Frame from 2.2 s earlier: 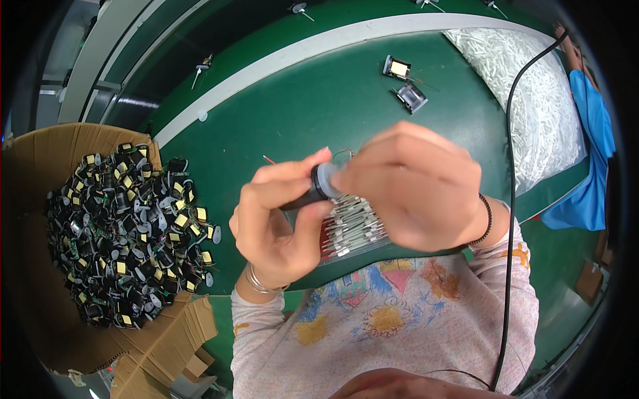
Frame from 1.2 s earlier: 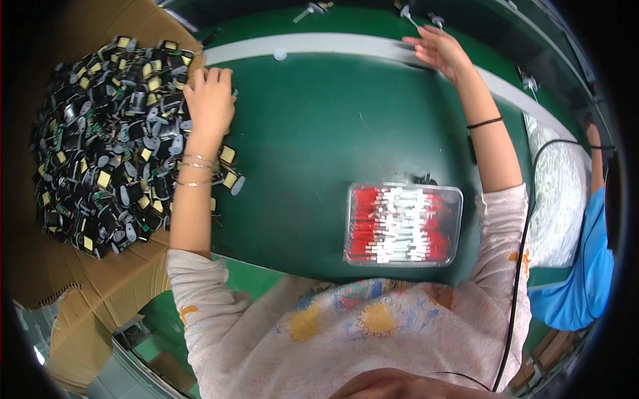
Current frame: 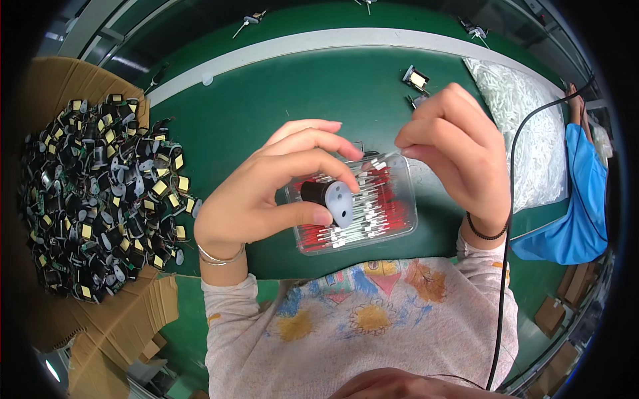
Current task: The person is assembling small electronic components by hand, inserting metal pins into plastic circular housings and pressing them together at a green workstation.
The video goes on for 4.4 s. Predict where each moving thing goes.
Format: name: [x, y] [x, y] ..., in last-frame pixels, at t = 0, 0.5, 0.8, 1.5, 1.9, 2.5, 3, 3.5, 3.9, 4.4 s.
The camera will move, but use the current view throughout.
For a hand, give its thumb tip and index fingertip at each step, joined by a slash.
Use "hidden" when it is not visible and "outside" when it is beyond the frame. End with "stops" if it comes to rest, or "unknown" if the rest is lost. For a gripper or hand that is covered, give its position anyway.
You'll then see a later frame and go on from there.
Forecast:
black housing with grey oval cap: [327, 199] [353, 218] [352, 161] [378, 171] [379, 173] [381, 173] [378, 172] [383, 187] [368, 179] [366, 179]
white metal pin with red wires: [384, 158] [394, 179] [490, 135] [403, 217] [380, 216] [388, 209] [386, 208] [361, 198] [350, 190] [363, 183]
left hand: [333, 232]/[341, 190] [336, 251]/[361, 208] [356, 208]/[353, 155] [359, 181]/[353, 157] [359, 180]/[348, 157] [359, 181]/[347, 160] [348, 175]/[349, 161] [368, 213]/[350, 159] [358, 219]/[325, 171] [350, 201]/[332, 186]
right hand: [410, 154]/[409, 139] [404, 185]/[406, 152] [484, 151]/[484, 112] [412, 218]/[436, 199] [410, 228]/[435, 212] [404, 214]/[427, 193] [402, 213]/[429, 189] [396, 206]/[402, 188] [400, 197]/[393, 181] [409, 184]/[403, 171]

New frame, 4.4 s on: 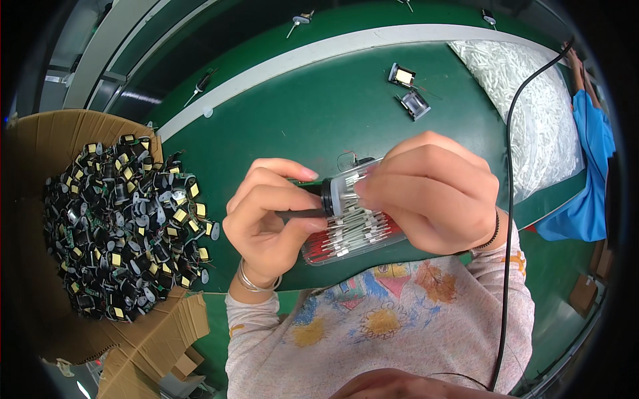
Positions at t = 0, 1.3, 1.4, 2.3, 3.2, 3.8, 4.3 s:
black housing with grey oval cap: [321, 199] [335, 189] [332, 198] [285, 25] stops
white metal pin with red wires: [349, 195] hidden hidden [308, 10] stops
black housing with grey oval cap: hidden hidden hidden hidden [202, 175] [211, 165] [105, 5]
white metal pin with red wires: hidden hidden hidden hidden [343, 199] [384, 152] [431, 162]
left hand: [331, 215]/[310, 203] [335, 216]/[311, 204] [329, 215]/[308, 207] [243, 115]/[235, 101] [214, 175]/[196, 168] [218, 168]/[211, 159] outside
right hand: [386, 191]/[369, 182] [388, 197]/[362, 184] [384, 198]/[358, 190] [377, 214]/[376, 205] [353, 190]/[354, 187] [369, 123]/[364, 118] [421, 135]/[415, 123]

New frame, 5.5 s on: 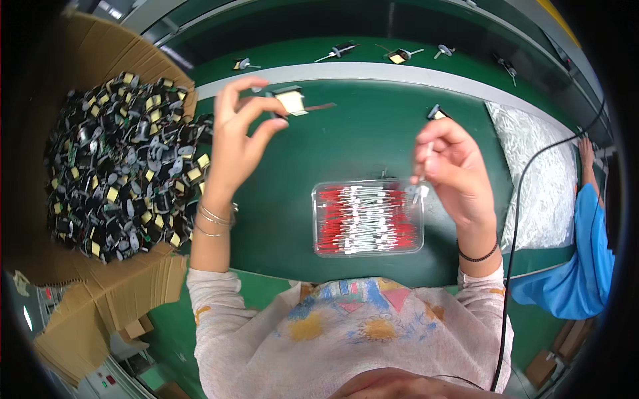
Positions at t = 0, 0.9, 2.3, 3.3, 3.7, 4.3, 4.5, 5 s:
black housing with grey oval cap: [286, 102] [383, 168] [393, 183] [389, 174] [384, 170] [378, 167] stops
white metal pin with red wires: [421, 185] [415, 206] [421, 144] [462, 176] [454, 179] [428, 193] [431, 191] [429, 186]
left hand: [270, 119]/[267, 109] [381, 164]/[377, 144] [387, 207]/[392, 185] [386, 180]/[378, 158] [384, 174]/[370, 158] [379, 172]/[370, 143] [380, 168]/[376, 142] [370, 166]/[371, 144]
right hand: [436, 161]/[427, 132] [414, 208]/[410, 167] [426, 156]/[427, 101] [460, 186]/[479, 169] [452, 187]/[474, 170] [430, 198]/[456, 186] [429, 204]/[453, 190] [437, 214]/[445, 188]

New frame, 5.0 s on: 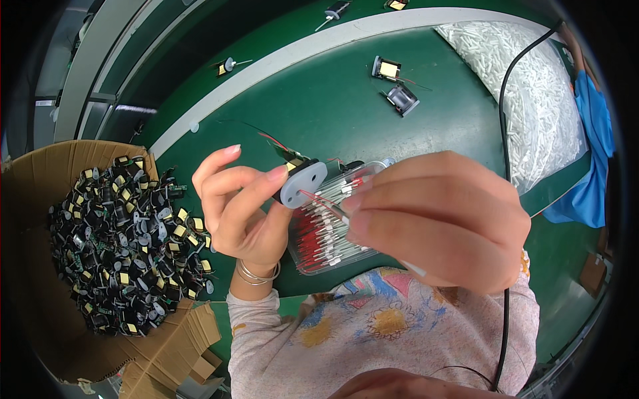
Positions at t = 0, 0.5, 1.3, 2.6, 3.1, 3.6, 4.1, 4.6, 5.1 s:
black housing with grey oval cap: [302, 182] [300, 183] [295, 181] [309, 195] [314, 198] [320, 95] [343, 5] stops
white metal pin with red wires: [342, 216] [337, 218] [349, 206] [322, 195] [318, 205] [307, 93] hidden hidden hidden
black housing with grey oval cap: hidden hidden hidden hidden hidden hidden [169, 189] [168, 167] [224, 169]
left hand: [302, 182]/[279, 170] [316, 190]/[279, 173] [303, 182]/[280, 176] [304, 216]/[282, 194] [307, 215]/[283, 200] [284, 149]/[245, 113] [185, 188]/[168, 193] [180, 167]/[162, 163] [230, 188]/[214, 135]
right hand: [368, 246]/[367, 213] [368, 238]/[366, 220] [363, 209]/[367, 198] [365, 196]/[335, 182] [366, 212]/[340, 195] [320, 89]/[314, 79] [354, 7]/[362, 1] [360, 200]/[354, 197] [377, 192]/[371, 186]

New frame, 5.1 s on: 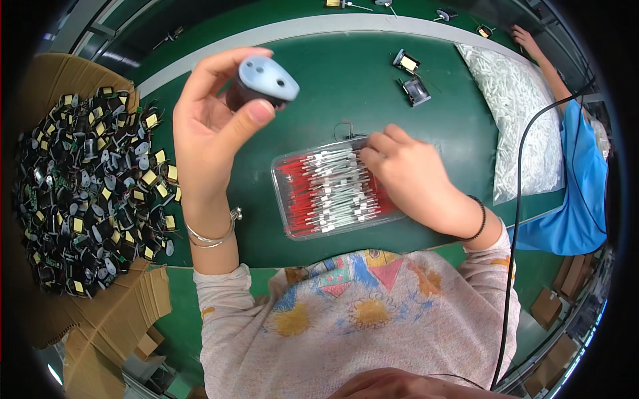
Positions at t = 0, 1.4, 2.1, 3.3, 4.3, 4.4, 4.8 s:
black housing with grey oval cap: [262, 84] [344, 139] [346, 151] [338, 150] [328, 143] stops
white metal pin with red wires: hidden [486, 155] [428, 147] [418, 131] [385, 165] stops
left hand: [271, 100]/[257, 52] [354, 160]/[331, 111] [359, 162]/[335, 133] [348, 157]/[323, 130] [337, 149]/[314, 127] stops
right hand: [381, 167]/[376, 160] [485, 158]/[499, 135] [433, 159]/[455, 134] [428, 150]/[441, 118] [408, 188]/[421, 165] [410, 192]/[421, 165] [413, 207]/[416, 168]

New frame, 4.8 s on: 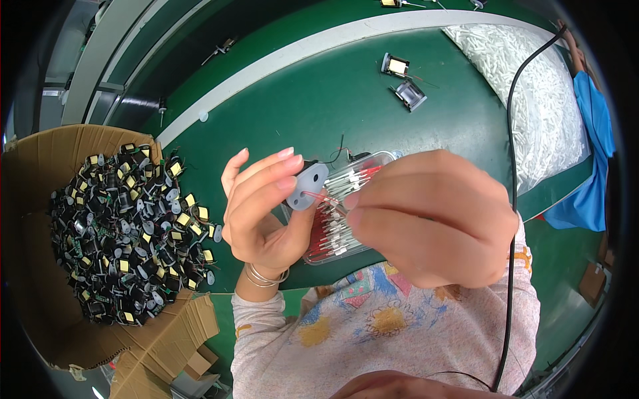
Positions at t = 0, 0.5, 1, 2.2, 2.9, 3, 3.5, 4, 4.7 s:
black housing with grey oval cap: [306, 186] [305, 191] [302, 187] [312, 197] [280, 132] [298, 73] hidden hidden [296, 12]
white metal pin with red wires: [338, 206] [338, 219] [340, 213] [327, 191] [303, 111] [316, 56] hidden hidden [319, 8]
black housing with grey oval cap: hidden hidden hidden hidden hidden hidden [207, 226] [244, 155] [315, 208]
left hand: [319, 185]/[286, 181] [321, 190]/[277, 183] [317, 186]/[275, 181] [332, 210]/[296, 208] [289, 143]/[255, 121] [259, 151]/[230, 132] [225, 226]/[224, 217] [256, 162]/[220, 135] [324, 244]/[329, 202]
right hand: [381, 242]/[364, 213] [373, 264]/[364, 217] [367, 257]/[360, 217] [369, 198]/[342, 190] [309, 109]/[299, 103] [313, 53]/[305, 48] outside [362, 186]/[358, 182] [373, 153]/[353, 121]

